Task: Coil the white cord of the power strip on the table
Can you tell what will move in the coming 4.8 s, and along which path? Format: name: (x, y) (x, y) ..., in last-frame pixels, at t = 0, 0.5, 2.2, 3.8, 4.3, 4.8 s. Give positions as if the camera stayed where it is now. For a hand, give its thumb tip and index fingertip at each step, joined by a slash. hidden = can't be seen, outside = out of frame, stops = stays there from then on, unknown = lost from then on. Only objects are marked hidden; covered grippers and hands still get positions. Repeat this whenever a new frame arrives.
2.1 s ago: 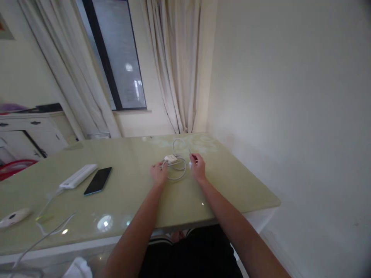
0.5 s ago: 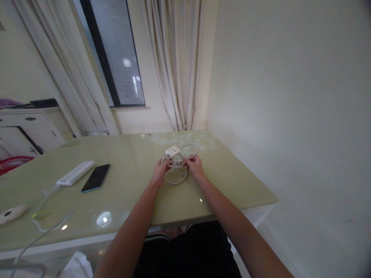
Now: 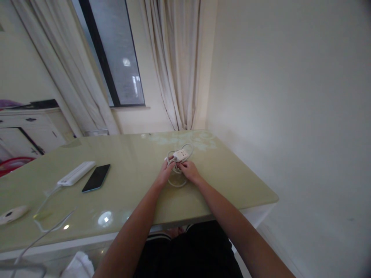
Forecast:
small white power strip with cord: (179, 157) (180, 157) (157, 157) (150, 157) (180, 171) (180, 177)
left hand: (176, 162)/(174, 157) (171, 158)/(173, 162) (133, 163)/(131, 158) (153, 160)/(148, 160) (180, 178)/(180, 168) (158, 159)/(160, 160)
right hand: (176, 163)/(179, 170) (190, 156)/(185, 149) (158, 155)/(161, 157) (172, 157)/(170, 163) unknown

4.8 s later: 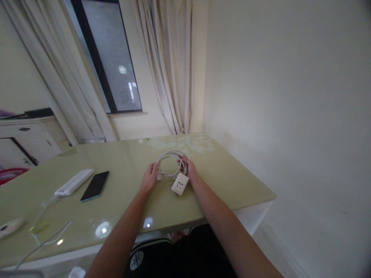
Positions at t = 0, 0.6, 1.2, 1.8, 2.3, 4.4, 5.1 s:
small white power strip with cord: (179, 181) (178, 181) (176, 179) (176, 184) (175, 181) (157, 178) (158, 171)
left hand: (157, 163)/(159, 165) (157, 166)/(161, 161) (151, 161)/(150, 162) (158, 163)/(162, 163) (160, 166)/(161, 163) (157, 164)/(158, 164) (151, 164)/(148, 162)
right hand: (181, 155)/(178, 157) (182, 156)/(180, 158) (184, 155)/(182, 157) (173, 162)/(173, 159) (186, 154)/(179, 157) (177, 157)/(171, 160) (180, 156)/(179, 161)

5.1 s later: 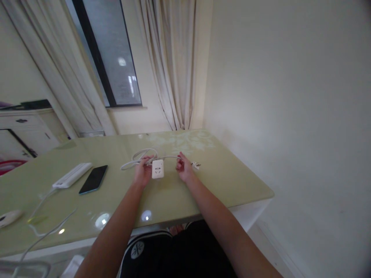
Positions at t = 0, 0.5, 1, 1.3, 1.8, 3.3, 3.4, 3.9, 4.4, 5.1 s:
small white power strip with cord: (158, 167) (158, 171) (161, 174) (156, 171) (159, 173) (165, 178) (166, 177) (167, 177) (171, 176) (183, 169)
left hand: (150, 159)/(148, 157) (148, 163)/(151, 156) (158, 165)/(159, 156) (150, 163)/(149, 155) (153, 164)/(155, 155) (163, 169)/(166, 157) (164, 168)/(166, 158) (160, 164)/(160, 157) (157, 161)/(159, 156) (147, 163)/(142, 161)
right hand: (180, 152)/(179, 157) (178, 153)/(179, 157) (165, 166)/(166, 165) (172, 157)/(172, 157) (168, 163)/(171, 156) (167, 167)/(167, 157) (168, 166)/(166, 157) (169, 162)/(170, 158) (173, 161)/(174, 155) (187, 156)/(187, 151)

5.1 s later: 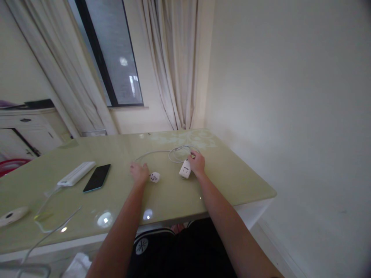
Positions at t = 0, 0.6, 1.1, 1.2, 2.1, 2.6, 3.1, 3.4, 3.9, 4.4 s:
small white power strip with cord: (184, 168) (182, 177) (183, 176) (183, 175) (173, 165) (176, 167) (183, 170) (186, 169) (179, 169) (185, 179)
left hand: (149, 162)/(144, 160) (165, 164)/(162, 154) (156, 156)/(159, 159) (157, 156)/(158, 159) (144, 159)/(141, 160) (148, 154)/(147, 154) (161, 159)/(163, 155) (164, 163)/(165, 161) (153, 156)/(152, 156) (160, 165)/(163, 160)
right hand: (189, 155)/(189, 150) (175, 162)/(172, 156) (181, 151)/(178, 157) (182, 152)/(182, 158) (204, 147)/(201, 154) (195, 153)/(193, 146) (180, 155)/(182, 155) (190, 150)/(190, 151) (216, 150)/(213, 150) (210, 151)/(205, 153)

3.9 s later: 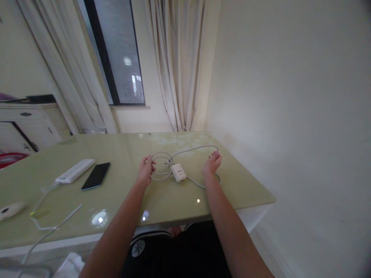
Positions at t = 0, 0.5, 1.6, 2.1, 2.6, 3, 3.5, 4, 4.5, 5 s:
small white power strip with cord: (179, 171) (184, 182) (178, 193) (179, 192) (179, 191) (179, 190) (179, 191) (189, 180) (200, 166) (209, 165)
left hand: (153, 157)/(153, 157) (160, 166)/(163, 161) (171, 175)/(178, 172) (174, 172)/(176, 168) (166, 162)/(163, 157) (133, 158)/(132, 164) (139, 159)/(130, 159) (137, 162)/(129, 161) (147, 166)/(145, 160) (173, 171)/(171, 174)
right hand: (217, 154)/(213, 153) (211, 154)/(205, 156) (190, 157)/(190, 158) (190, 159)/(188, 157) (192, 159)/(192, 155) (191, 163)/(194, 156) (181, 167)/(180, 165) (190, 169)/(188, 168) (198, 170)/(202, 160) (214, 161)/(209, 160)

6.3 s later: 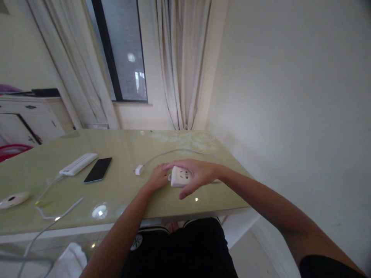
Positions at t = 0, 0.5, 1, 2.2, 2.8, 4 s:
small white power strip with cord: (181, 175) (180, 168) (164, 153) (194, 150) (180, 158) (181, 171)
left hand: (170, 174)/(173, 166) (164, 172)/(169, 165) (168, 169)/(170, 163) (164, 155)/(166, 163) (177, 123)/(164, 134) (159, 129)/(166, 132)
right hand: (181, 195)/(165, 173) (179, 176)/(172, 164) (160, 148)/(163, 148) (198, 139)/(197, 145) (177, 134)/(177, 130) (192, 133)/(190, 133)

